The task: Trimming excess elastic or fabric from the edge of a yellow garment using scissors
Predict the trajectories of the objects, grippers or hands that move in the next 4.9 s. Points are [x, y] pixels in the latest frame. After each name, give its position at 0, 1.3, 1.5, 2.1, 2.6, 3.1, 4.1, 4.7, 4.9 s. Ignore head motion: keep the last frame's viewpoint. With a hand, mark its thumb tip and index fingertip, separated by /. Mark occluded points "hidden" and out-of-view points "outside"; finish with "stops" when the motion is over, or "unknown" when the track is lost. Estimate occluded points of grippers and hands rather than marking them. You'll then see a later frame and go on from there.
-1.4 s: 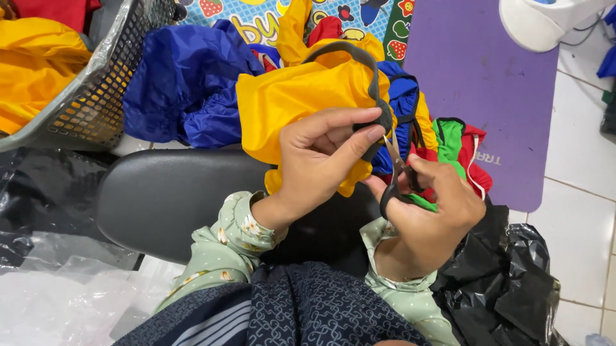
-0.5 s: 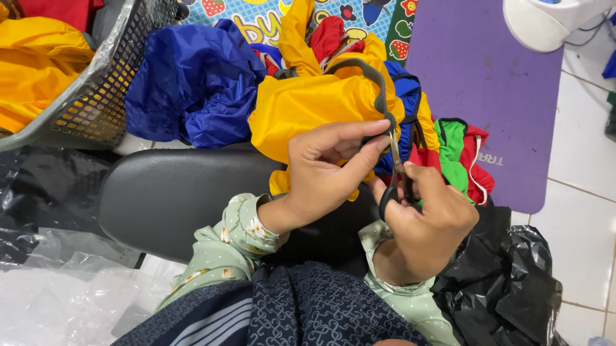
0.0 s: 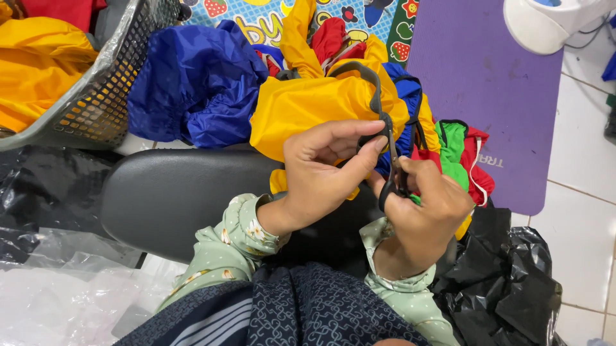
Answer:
yellow garment with gray elastic trim: [318, 108] [319, 108] [324, 108] [335, 110] [340, 104] [341, 100] [345, 114] [339, 110] [339, 106]
black-handled scissors: [395, 173] [396, 168] [397, 169] [404, 175] [422, 178] [416, 177] [399, 183] [401, 176] [427, 185]
left hand: [382, 146]/[379, 127] [384, 144]/[380, 128] [385, 144]/[384, 130] [393, 156]/[382, 129] [392, 150]/[382, 119] [390, 150]/[382, 115] [394, 159]/[384, 137] [386, 153]/[381, 129] [386, 153]/[385, 126]
right hand: [372, 164]/[403, 167] [384, 174]/[404, 163] [389, 177]/[404, 166] [389, 177]/[413, 167] [372, 191]/[429, 163] [380, 182]/[429, 170] [400, 198]/[410, 181] [383, 176]/[412, 170] [387, 177]/[429, 159]

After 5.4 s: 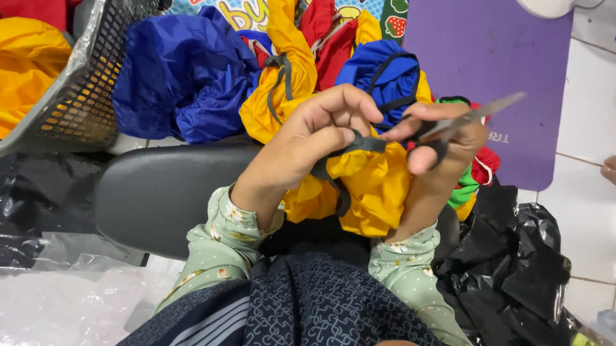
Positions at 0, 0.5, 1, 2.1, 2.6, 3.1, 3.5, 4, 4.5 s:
yellow garment with gray elastic trim: [366, 181] [357, 184] [379, 102] [379, 130] [365, 123] [330, 110] [354, 135] [352, 129] [363, 107]
black-handled scissors: [452, 127] [414, 151] [561, 135] [573, 160] [465, 122] [365, 125] [459, 156] [441, 141] [432, 154]
left hand: [355, 132]/[377, 123] [339, 125]/[347, 111] [259, 84]/[287, 100] [398, 198]/[423, 202] [382, 147]/[392, 90] [359, 127]/[361, 122] [311, 85]/[309, 87] [316, 80]/[301, 52] [381, 160]/[381, 141]
right hand: [416, 167]/[419, 112] [384, 180]/[390, 145] [549, 117]/[574, 116] [590, 153]/[587, 144] [409, 120]/[446, 95] [347, 123]/[353, 83] [419, 177]/[443, 113] [402, 147]/[448, 94] [389, 174]/[434, 103]

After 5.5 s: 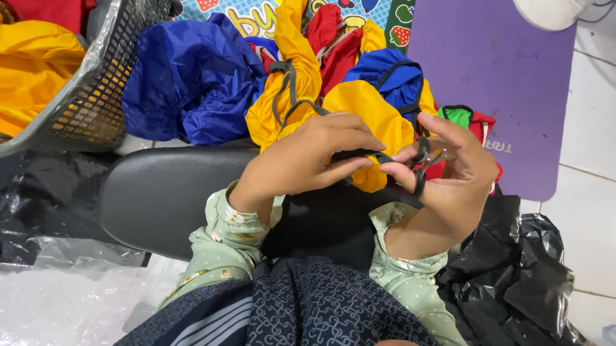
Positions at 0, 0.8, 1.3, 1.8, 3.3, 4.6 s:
yellow garment with gray elastic trim: [361, 115] [385, 105] [378, 128] [313, 85] [305, 90] [302, 96]
black-handled scissors: [425, 161] [527, 139] [502, 143] [377, 83] [422, 160] [397, 149]
left hand: [371, 163]/[383, 153] [359, 129]/[365, 129] [342, 104]/[345, 96] [358, 118]/[358, 113] [357, 118]/[353, 99] [368, 129]/[368, 106]
right hand: [383, 167]/[425, 120] [511, 122]/[538, 116] [449, 121]/[509, 112] [356, 100]/[358, 82] [370, 161]/[435, 144] [367, 153]/[412, 141]

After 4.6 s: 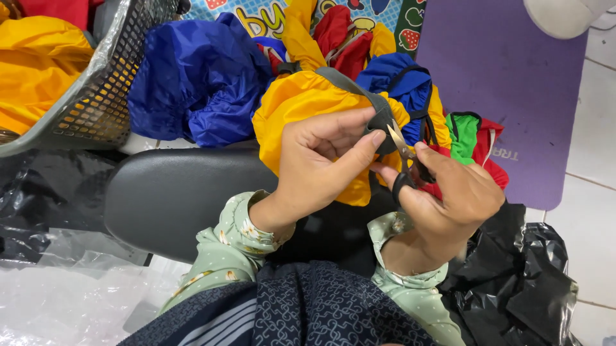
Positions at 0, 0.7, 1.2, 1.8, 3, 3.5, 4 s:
yellow garment with gray elastic trim: [313, 104] [312, 104] [307, 105] [331, 119] [367, 99] [331, 89] [373, 148]
black-handled scissors: [406, 159] [399, 159] [398, 158] [456, 164] [539, 134] [479, 108] [533, 172]
left hand: [379, 139]/[380, 116] [374, 138]/[378, 119] [374, 141]/[376, 124] [361, 129]/[370, 109] [254, 100]/[284, 31] [358, 118]/[363, 115] [309, 95]/[309, 114]
right hand: [375, 162]/[422, 152] [370, 159]/[412, 148] [379, 156]/[413, 148] [416, 146]/[455, 144] [503, 117]/[530, 119] [473, 102]/[482, 94] [496, 181]/[504, 169]

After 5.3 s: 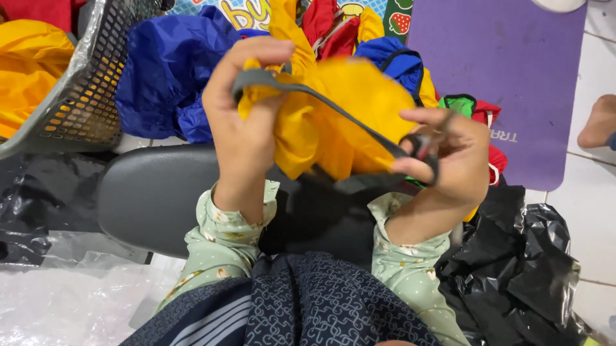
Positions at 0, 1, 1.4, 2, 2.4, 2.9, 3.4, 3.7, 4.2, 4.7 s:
yellow garment with gray elastic trim: [337, 115] [340, 169] [345, 178] [358, 174] [357, 174] [336, 95] [289, 81] [296, 77] [302, 79] [308, 78]
black-handled scissors: [428, 149] [456, 122] [438, 154] [451, 155] [444, 160] [448, 166] [389, 137] [392, 135] [389, 140] [387, 141]
left hand: [282, 83]/[286, 59] [388, 148]/[384, 133] [392, 139]/[375, 128] [384, 131]/[362, 136] [390, 160]/[395, 108] [340, 78]/[344, 63] [363, 103]/[359, 82] [374, 117]/[369, 93] [376, 115]/[374, 94] [372, 114]/[368, 96]
right hand: [393, 165]/[406, 116] [433, 144]/[453, 75] [392, 154]/[443, 96] [407, 154]/[461, 103] [405, 156]/[458, 112] [393, 185]/[454, 133] [349, 146]/[401, 128] [360, 135]/[404, 132] [364, 138]/[399, 140] [371, 140]/[397, 142]

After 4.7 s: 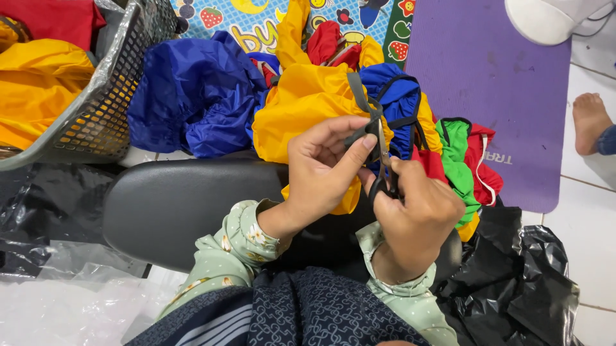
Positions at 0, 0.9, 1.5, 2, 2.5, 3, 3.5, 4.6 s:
yellow garment with gray elastic trim: [313, 108] [303, 99] [297, 106] [291, 111] [293, 109] [293, 109] [292, 109] [297, 108]
black-handled scissors: [385, 165] [411, 176] [387, 170] [378, 169] stops
left hand: [371, 141]/[368, 125] [352, 119]/[345, 97] [360, 139]/[356, 119] [362, 144]/[355, 128] [359, 141]/[354, 126] [360, 145]/[354, 131] [362, 145]/[356, 132] [360, 147]/[357, 138]
right hand: [370, 164]/[394, 167] [363, 175]/[418, 155] [350, 182]/[401, 167] [349, 168]/[386, 168] [351, 165]/[386, 167] [350, 165]/[385, 162] [362, 163]/[391, 161] [362, 170]/[387, 164]

